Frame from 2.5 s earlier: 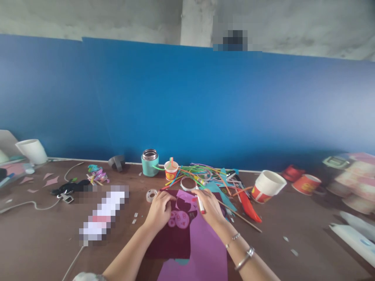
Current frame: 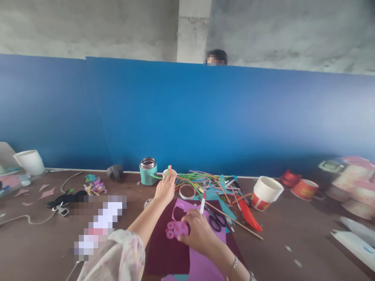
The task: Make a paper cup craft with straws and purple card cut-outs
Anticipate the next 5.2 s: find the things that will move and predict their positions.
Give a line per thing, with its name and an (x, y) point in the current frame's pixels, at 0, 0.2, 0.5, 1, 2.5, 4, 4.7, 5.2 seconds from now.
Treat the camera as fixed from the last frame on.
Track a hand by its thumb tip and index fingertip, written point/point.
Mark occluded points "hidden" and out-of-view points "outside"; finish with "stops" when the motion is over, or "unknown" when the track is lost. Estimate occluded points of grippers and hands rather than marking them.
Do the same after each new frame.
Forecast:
red paper cup with straws: (170, 176) (172, 179) (169, 199) (170, 236) (184, 235) stops
white marker with red cap: (203, 204) (202, 205) (202, 206) (204, 202) hidden hidden hidden (201, 214)
round purple card face cut-out: (181, 229) (182, 229) (183, 230) hidden (177, 191) hidden hidden hidden
left hand: (173, 183)/(178, 175) (173, 182)/(177, 179) (171, 196)/(175, 196) (176, 212)/(177, 215) (175, 190)/(179, 185) (181, 196)/(186, 187) (186, 196)/(188, 199) (177, 184)/(178, 188)
right hand: (184, 232)/(183, 225) (182, 240)/(184, 224) (185, 235)/(182, 222) (196, 207)/(197, 210) (191, 198)/(187, 199) (190, 200)/(189, 204) (191, 196)/(188, 206) (199, 189)/(202, 204)

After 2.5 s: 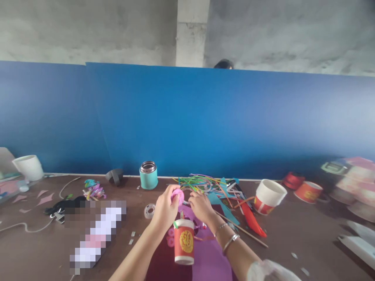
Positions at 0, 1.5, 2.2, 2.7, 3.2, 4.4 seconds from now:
red paper cup with straws: (184, 242) (184, 242) (184, 242) (184, 242) (184, 242) (194, 244)
thin white tape roll: (188, 194) (190, 193) (192, 195) (193, 198) (208, 205) hidden
left hand: (175, 195)/(180, 190) (181, 201)/(187, 192) (186, 202)/(188, 205) (177, 189)/(178, 193) (173, 197)/(173, 192) (192, 214)/(187, 204)
right hand: (192, 203)/(187, 204) (190, 206)/(190, 210) (192, 201)/(189, 212) (200, 194)/(204, 209) (191, 215)/(182, 202) (192, 198)/(195, 198)

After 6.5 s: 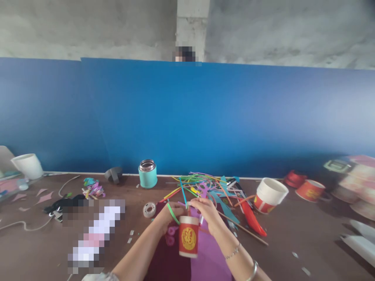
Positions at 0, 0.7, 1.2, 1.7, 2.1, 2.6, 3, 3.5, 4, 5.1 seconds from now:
red paper cup with straws: (189, 237) (188, 233) (189, 246) (189, 251) (189, 246) (190, 231) (190, 228) (190, 228) (191, 227) (188, 230)
left hand: (189, 212)/(189, 214) (189, 209)/(187, 208) (186, 212)/(185, 215) (185, 215)/(186, 218) (186, 212)/(184, 216) (191, 207)/(185, 208) (189, 206)/(187, 209) (189, 207)/(187, 208) (189, 207)/(187, 209) (189, 205)/(186, 201)
right hand: (189, 203)/(190, 206) (189, 204)/(190, 208) (188, 212)/(190, 211) (190, 212)/(191, 213) (189, 213)/(191, 210) (190, 204)/(191, 209) (194, 203)/(191, 208) (194, 204)/(191, 208) (195, 205)/(191, 209) (213, 197)/(207, 197)

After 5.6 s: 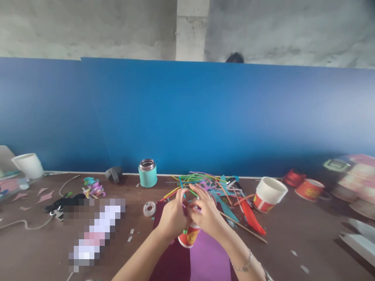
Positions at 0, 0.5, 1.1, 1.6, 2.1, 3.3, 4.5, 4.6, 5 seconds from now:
red paper cup with straws: (189, 233) (188, 233) (186, 226) (189, 239) (189, 240) (193, 234) (191, 220) (190, 220) (191, 230)
round purple card face cut-out: hidden hidden (194, 194) (196, 201) (193, 204) (190, 201) (179, 192) (179, 192) (183, 196)
left hand: (188, 212)/(189, 193) (190, 213)/(191, 195) (183, 209)/(186, 192) (193, 216)/(194, 210) (193, 217)/(195, 210) (195, 209)/(195, 205) (184, 196)/(185, 195) (184, 196)/(186, 195) (189, 202)/(190, 201)
right hand: (190, 209)/(186, 212) (190, 208)/(189, 211) (201, 192)/(202, 196) (200, 196)/(196, 194) (197, 200)/(194, 198) (195, 203)/(191, 194) (192, 193)/(191, 200) (193, 191)/(190, 198) (190, 200)/(195, 215)

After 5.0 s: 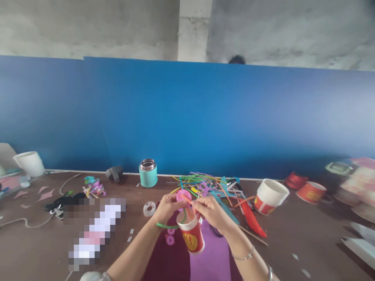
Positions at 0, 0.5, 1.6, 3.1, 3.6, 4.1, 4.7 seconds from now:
red paper cup with straws: (191, 231) (192, 238) (192, 236) (188, 234) (191, 235) (187, 215) (187, 223)
round purple card face cut-out: (183, 197) (187, 201) (187, 202) (191, 197) (190, 200) (178, 188) (189, 193)
left hand: (189, 203)/(190, 202) (193, 208)/(192, 209) (191, 204)/(192, 207) unknown
right hand: (190, 201)/(195, 216) (190, 205)/(195, 223) (192, 200)/(197, 212) (194, 199)/(197, 205) (193, 200)/(197, 207) (201, 186)/(197, 194) (191, 197)/(194, 205)

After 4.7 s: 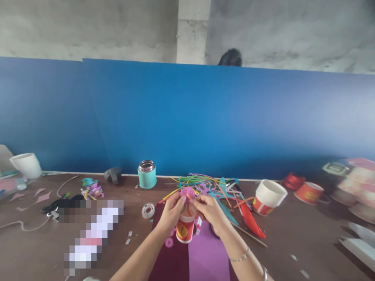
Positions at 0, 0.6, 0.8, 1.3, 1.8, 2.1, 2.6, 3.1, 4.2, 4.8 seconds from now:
red paper cup with straws: (186, 225) (178, 225) (175, 230) (173, 231) (170, 230) (169, 231) (168, 231) (169, 230) (167, 236) (164, 239)
round purple card face cut-out: (187, 194) (187, 192) (187, 196) (186, 200) (182, 198) (179, 195) (179, 195) (180, 196) (184, 203) (184, 205)
black-handled scissors: (214, 232) (214, 232) (214, 232) (214, 232) (216, 224) (225, 222) (205, 213) (205, 210) (210, 217) (208, 219)
left hand: (188, 196)/(190, 195) (191, 205)/(185, 191) (193, 214)/(191, 207) (192, 210)/(189, 214) (184, 205)/(184, 211) (180, 200)/(179, 209) (181, 202)/(183, 205) (183, 204)/(184, 206) (190, 214)/(187, 219) (191, 219)/(186, 221)
right hand: (190, 198)/(193, 207) (198, 205)/(195, 207) (197, 210)/(195, 210) (203, 209)/(199, 208) (220, 224)/(213, 220) (229, 228)/(222, 221) (203, 216)/(199, 209) (205, 216)/(200, 211) (203, 228)/(200, 216) (202, 231)/(200, 221)

